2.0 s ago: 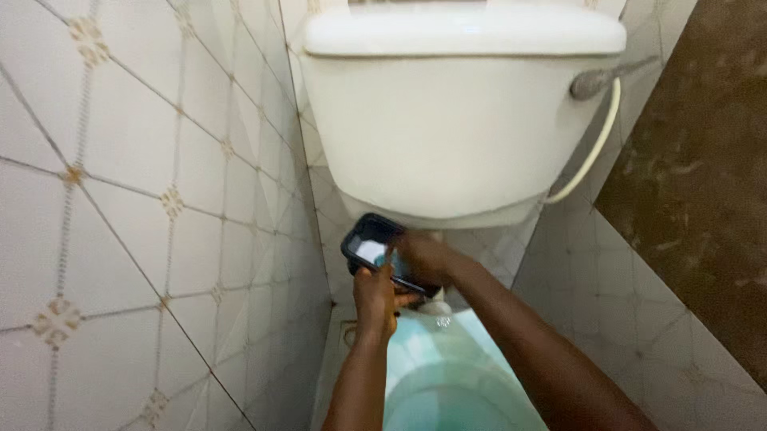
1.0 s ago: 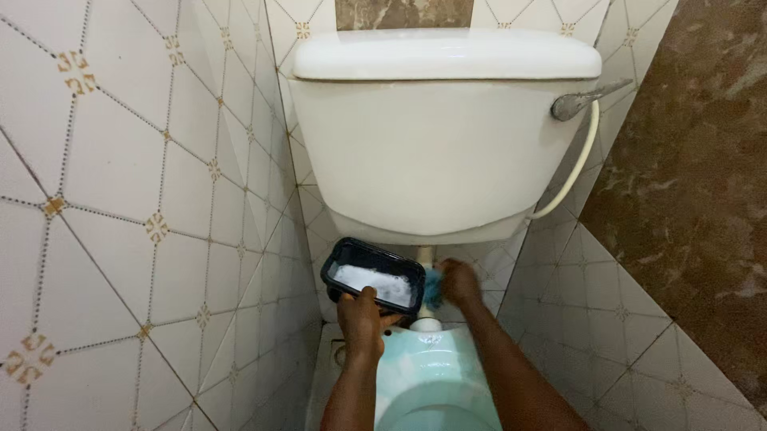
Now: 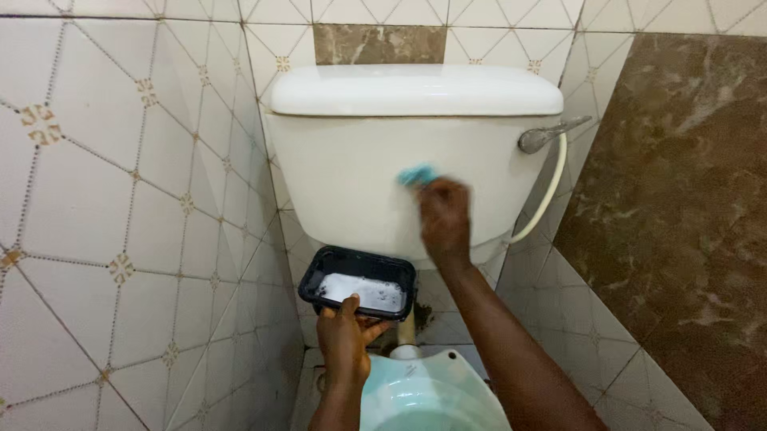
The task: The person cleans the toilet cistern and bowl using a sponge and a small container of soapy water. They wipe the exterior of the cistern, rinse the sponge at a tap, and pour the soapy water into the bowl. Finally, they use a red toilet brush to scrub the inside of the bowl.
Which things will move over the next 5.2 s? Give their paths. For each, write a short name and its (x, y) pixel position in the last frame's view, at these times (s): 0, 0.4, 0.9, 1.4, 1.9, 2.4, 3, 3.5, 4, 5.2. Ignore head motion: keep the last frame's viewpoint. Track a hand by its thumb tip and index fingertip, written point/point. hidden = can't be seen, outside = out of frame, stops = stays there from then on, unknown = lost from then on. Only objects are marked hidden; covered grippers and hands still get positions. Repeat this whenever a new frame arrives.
black rectangular plastic container: (357, 284) (363, 284) (351, 281) (348, 274) (347, 275) (308, 254) (302, 255) (293, 281) (301, 277) (322, 282)
blue sponge cloth: (417, 178) (435, 202) (443, 161) (453, 107) (394, 124) (406, 168) (351, 211) (310, 198) (312, 154) (408, 206)
left hand: (355, 297)/(356, 299) (363, 296)/(361, 293) (359, 291)/(360, 288) (345, 281)/(349, 288) (345, 283)/(350, 288) (301, 262)/(293, 263) (293, 264)/(289, 268) (287, 291)/(281, 296) (291, 287)/(288, 286) (308, 287)/(306, 294)
right hand: (430, 200)/(430, 193) (449, 218)/(441, 204) (371, 294)/(362, 293) (453, 119)/(460, 114) (405, 148)/(401, 135) (426, 184)/(423, 187) (386, 219)/(363, 208) (339, 208)/(317, 198) (291, 180)/(290, 171) (441, 217)/(426, 203)

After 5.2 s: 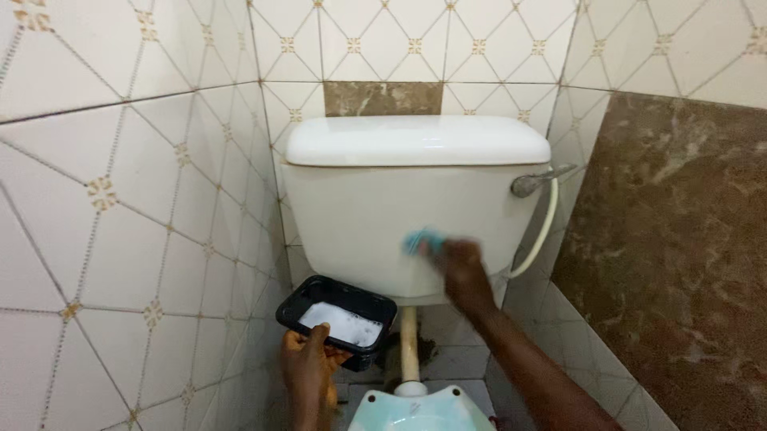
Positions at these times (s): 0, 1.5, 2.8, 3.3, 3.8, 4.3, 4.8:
black rectangular plastic container: (337, 315) (339, 312) (355, 299) (353, 293) (376, 259) (349, 195) (323, 241)
blue sponge cloth: (423, 244) (504, 253) (389, 132) (380, 242) (442, 159) (389, 162) (465, 106)
left hand: (323, 319)/(321, 326) (329, 321)/(321, 325) (342, 307)/(339, 312) (358, 312)/(338, 302) (368, 277)/(350, 280) (328, 206)/(317, 213) (301, 257)/(285, 257)
right hand: (455, 256)/(440, 242) (530, 256)/(517, 248) (410, 143)/(401, 136) (398, 243)/(384, 238) (472, 133)/(453, 144) (402, 170)/(397, 170) (451, 119)/(443, 108)

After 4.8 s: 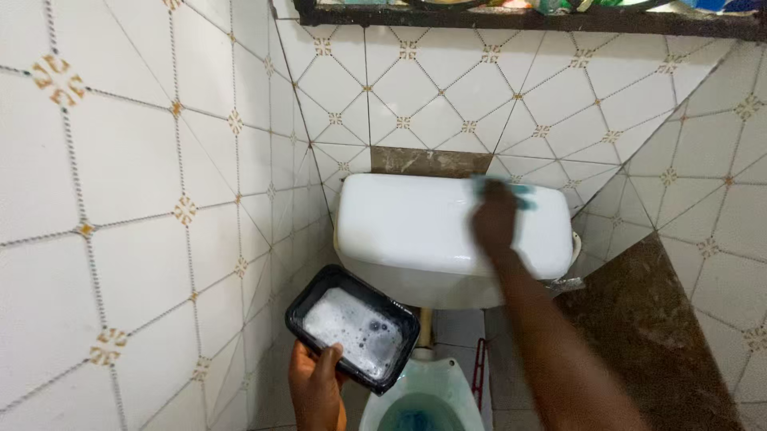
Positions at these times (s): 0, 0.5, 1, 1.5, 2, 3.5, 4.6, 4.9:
black rectangular plastic container: (352, 328) (346, 353) (343, 354) (373, 345) (398, 346) (451, 329) (476, 346) (477, 348)
blue sponge cloth: (501, 190) (372, 179) (424, 240) (458, 205) (541, 245) (513, 306) (540, 285) (548, 252)
left hand: (338, 346)/(328, 332) (330, 367)/(322, 356) (328, 368)/(318, 355) (357, 359)/(351, 348) (382, 358)/(373, 348) (440, 345)/(437, 332) (462, 357)/(458, 340) (464, 359)/(460, 346)
right hand: (484, 198)/(482, 184) (367, 203)/(353, 189) (424, 266)/(406, 252) (453, 226)/(453, 215) (521, 264)/(541, 244) (522, 319)/(526, 309) (527, 302)/(542, 292) (530, 278)/(538, 268)

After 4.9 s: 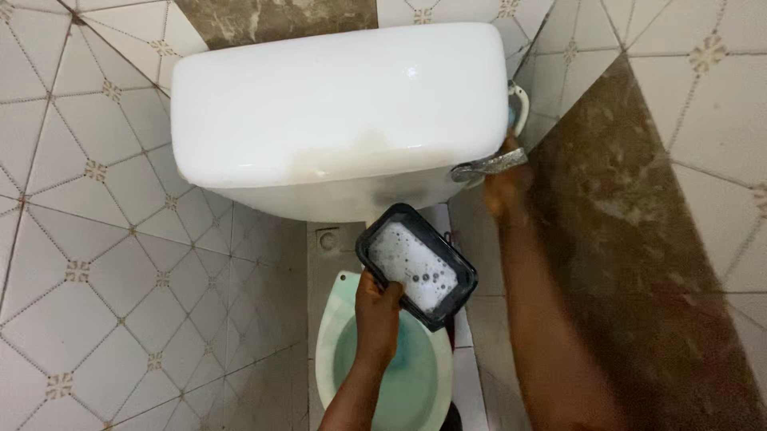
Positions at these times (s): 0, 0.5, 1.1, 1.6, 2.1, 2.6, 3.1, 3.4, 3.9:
black rectangular plastic container: (416, 266) (420, 262) (392, 264) (345, 278) (292, 293) (284, 272) (282, 270) (282, 264) (279, 270)
blue sponge cloth: (513, 114) (468, 162) (429, 204) (411, 208) (365, 175) (388, 161) (417, 142) (346, 197) hidden
left hand: (401, 282)/(397, 267) (402, 280)/(398, 259) (376, 281)/(372, 263) (329, 296)/(324, 278) (278, 315)/(274, 298) (273, 283)/(271, 281) (268, 279)/(267, 274) (271, 270)/(266, 264) (280, 274)/(276, 275)
right hand: (492, 154)/(502, 138) (471, 129)/(473, 125) (437, 209)/(444, 212) (417, 204)/(414, 200) (361, 183)/(370, 176) (399, 181)/(387, 169) (413, 173)/(407, 158) (361, 213)/(353, 197) (296, 265)/(284, 255)

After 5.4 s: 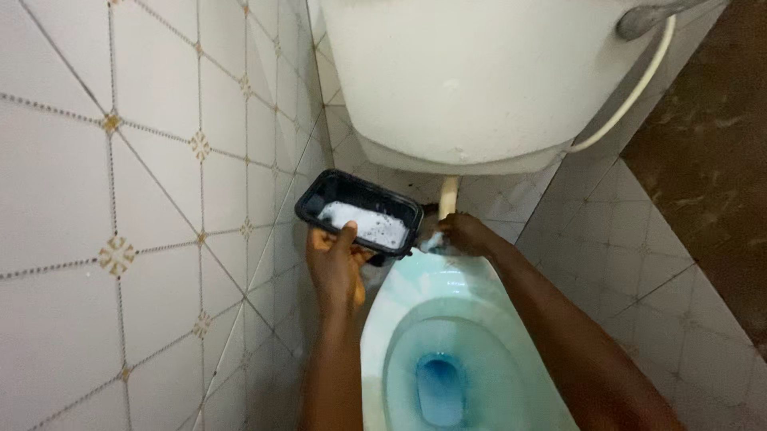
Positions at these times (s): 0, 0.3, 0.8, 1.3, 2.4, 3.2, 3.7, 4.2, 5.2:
black rectangular plastic container: (358, 215) (359, 212) (364, 217) (355, 222) (369, 229) (350, 224) (344, 220) (349, 222) (351, 224)
blue sponge cloth: (433, 241) (442, 236) (449, 240) (456, 243) (457, 197) (400, 192) (436, 234) (443, 225) (445, 216)
left hand: (352, 224)/(344, 218) (353, 222)/(343, 214) (355, 218)/(349, 215) (344, 229)/(337, 225) (360, 235)/(352, 231) (349, 232)/(339, 231) stops
right hand: (445, 242)/(439, 235) (449, 234)/(447, 229) (427, 230)/(425, 230) (460, 238)/(467, 240) (464, 192)/(470, 198) (407, 206)/(401, 186) (448, 234)/(454, 238) (446, 218)/(457, 221) (460, 246)/(455, 235)

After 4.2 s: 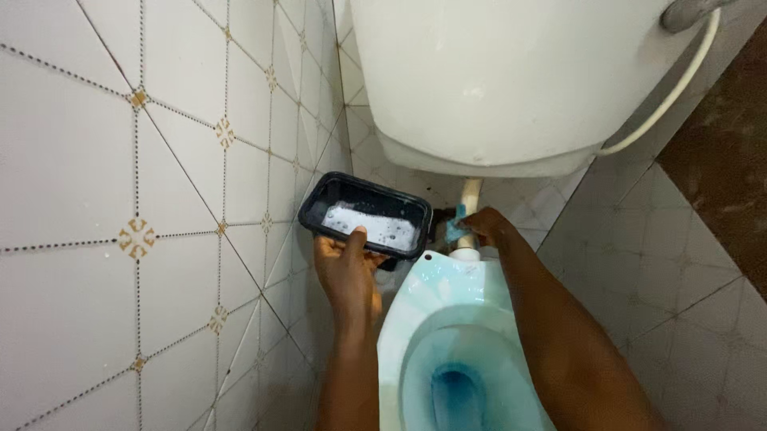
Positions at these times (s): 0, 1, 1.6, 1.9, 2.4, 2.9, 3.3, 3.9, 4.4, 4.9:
blue sponge cloth: (457, 225) (458, 216) (461, 243) (453, 242) (468, 238) (462, 230) (471, 221) (469, 218) (468, 232) (473, 201)
right hand: (460, 217)/(470, 221) (474, 246)/(468, 236) (471, 249)/(477, 249) (467, 248)/(468, 246) (478, 240)/(468, 231) (475, 232)/(467, 227) (472, 235)/(464, 227) (464, 236)/(456, 232) (470, 228)/(469, 226) (473, 209)/(475, 205)

